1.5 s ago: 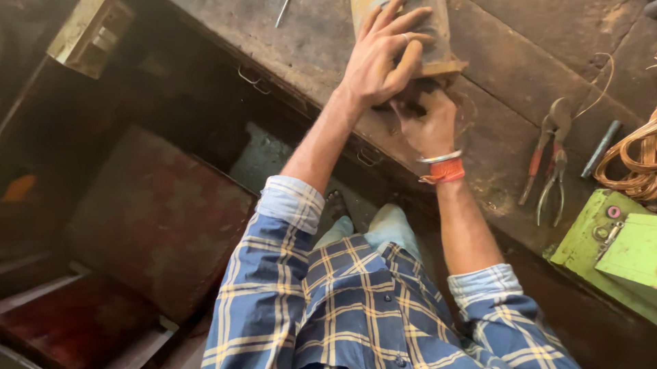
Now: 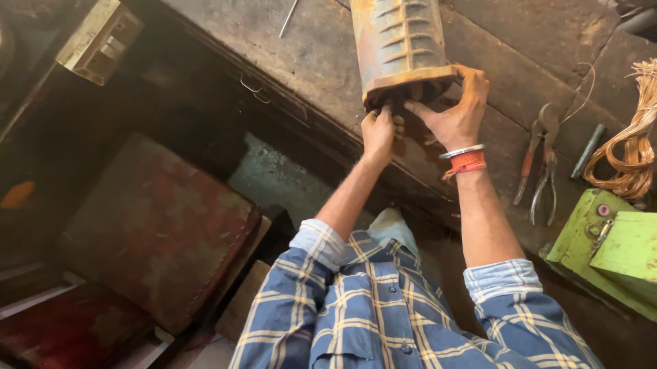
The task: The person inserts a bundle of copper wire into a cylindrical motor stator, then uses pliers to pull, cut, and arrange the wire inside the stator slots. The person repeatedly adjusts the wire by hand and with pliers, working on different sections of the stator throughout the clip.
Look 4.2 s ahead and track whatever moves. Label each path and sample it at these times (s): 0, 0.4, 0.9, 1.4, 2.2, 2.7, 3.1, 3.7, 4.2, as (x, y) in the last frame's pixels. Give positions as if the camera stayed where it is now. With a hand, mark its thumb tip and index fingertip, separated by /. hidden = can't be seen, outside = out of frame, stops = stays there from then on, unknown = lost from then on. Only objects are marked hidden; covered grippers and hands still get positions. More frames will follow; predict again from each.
ribbed cylindrical motor stator: (398, 36) (395, 35) (392, 35) (394, 35) (399, 34) (393, 36) (400, 34) (407, 28) (409, 15)
left hand: (390, 102)/(395, 111) (389, 99)/(391, 97) (380, 97)/(380, 98) (389, 87)/(393, 85) (381, 101)/(376, 110) (375, 100)/(376, 109) (372, 101)/(374, 107) (369, 99)/(368, 115) (397, 93)/(390, 85)
right hand: (408, 101)/(451, 68) (405, 104)/(450, 69) (403, 105)/(448, 69) (403, 104)/(451, 68) (409, 113)/(406, 98) (405, 119)/(408, 113) (406, 117)/(407, 105) (400, 112)/(407, 102) (402, 98)/(407, 90)

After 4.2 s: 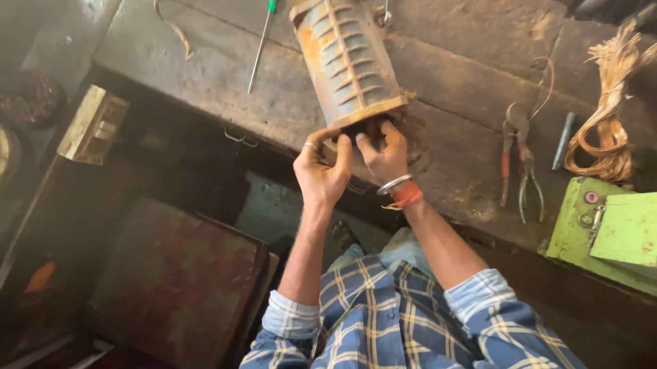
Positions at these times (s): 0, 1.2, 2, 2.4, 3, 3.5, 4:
ribbed cylindrical motor stator: (347, 64) (371, 96) (332, 44) (341, 47) (359, 46) (358, 55) (360, 62)
left hand: (348, 138)/(342, 129) (405, 147)/(401, 119) (360, 65)/(353, 68) (382, 92)/(370, 71) (360, 113)/(358, 47) (354, 105)/(352, 50) (354, 123)/(349, 51)
right hand: (361, 135)/(365, 126) (353, 145)/(349, 136) (361, 120)/(360, 122) (369, 114)/(369, 120) (371, 115)/(369, 119) (361, 113)/(357, 131) (466, 276)/(463, 280)

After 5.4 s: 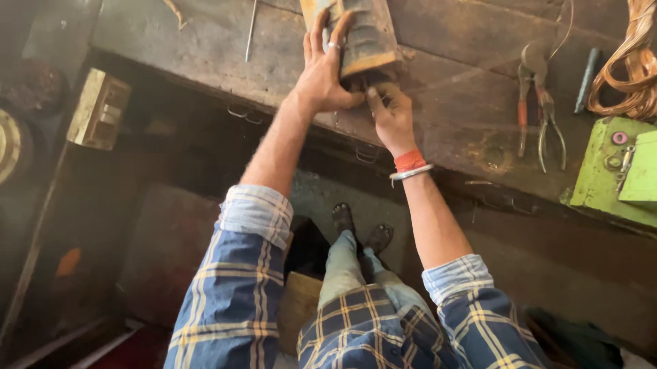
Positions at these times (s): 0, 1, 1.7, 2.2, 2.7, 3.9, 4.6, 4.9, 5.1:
thin copper wire strands: (441, 82) (446, 80) (434, 77) (424, 64) (431, 71) (435, 159) (386, 150) (547, 213) (525, 184)
left hand: (360, 91)/(345, 11) (355, 102)/(334, 13) (359, 98)/(337, 13) (356, 100)/(335, 12) (355, 102)/(336, 11) (349, 94)/(335, 11) (348, 97)/(333, 13) (348, 105)/(328, 12) (346, 107)/(330, 10)
right hand: (370, 89)/(367, 95) (359, 93)/(358, 97) (365, 84)/(363, 92) (357, 83)/(358, 85) (359, 81)/(353, 90) (360, 78)/(356, 88) (400, 155)/(397, 175) (556, 253)/(541, 273) (499, 159)/(494, 165)

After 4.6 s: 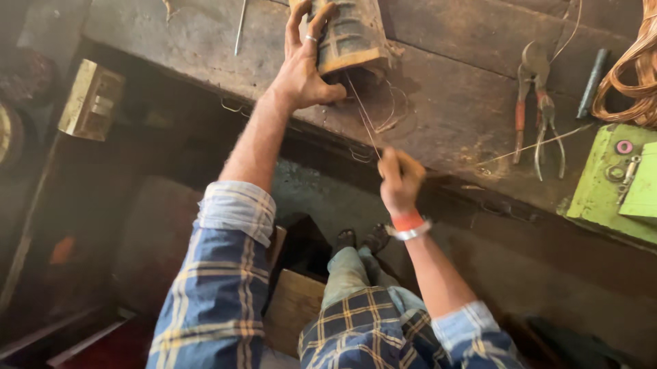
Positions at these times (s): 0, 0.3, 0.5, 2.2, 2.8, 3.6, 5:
ribbed cylindrical motor stator: (339, 26) (342, 26) (340, 26) (339, 18) (339, 28) (350, 54) (343, 32)
thin copper wire strands: (378, 149) (538, 220) (514, 190) hidden (531, 259) (460, 253) (455, 205)
left hand: (341, 93)/(326, 6) (342, 101)/(323, 5) (340, 103)/(324, 3) (335, 100)/outside (328, 98)/(309, 1) (342, 96)/(317, 17) (350, 73)/(323, 4)
right hand: (392, 154)/(388, 175) (544, 262)/(528, 282) (489, 163)/(484, 168) unknown

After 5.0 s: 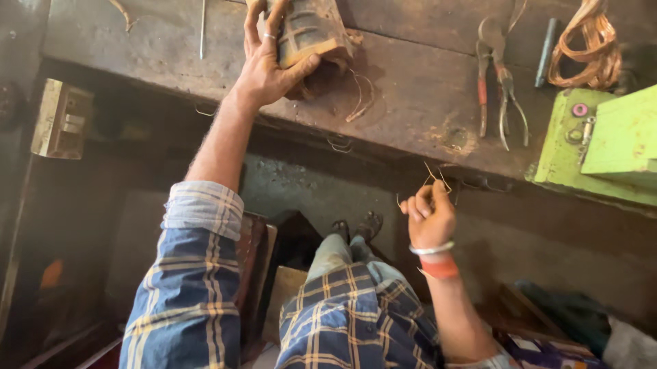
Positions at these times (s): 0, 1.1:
ribbed cylindrical motor stator: (303, 26) outside
thin copper wire strands: (431, 182) (491, 173)
left hand: (315, 65)/outside (288, 56)/(297, 38)
right hand: (441, 182)/(426, 200) (490, 236)/(466, 266)

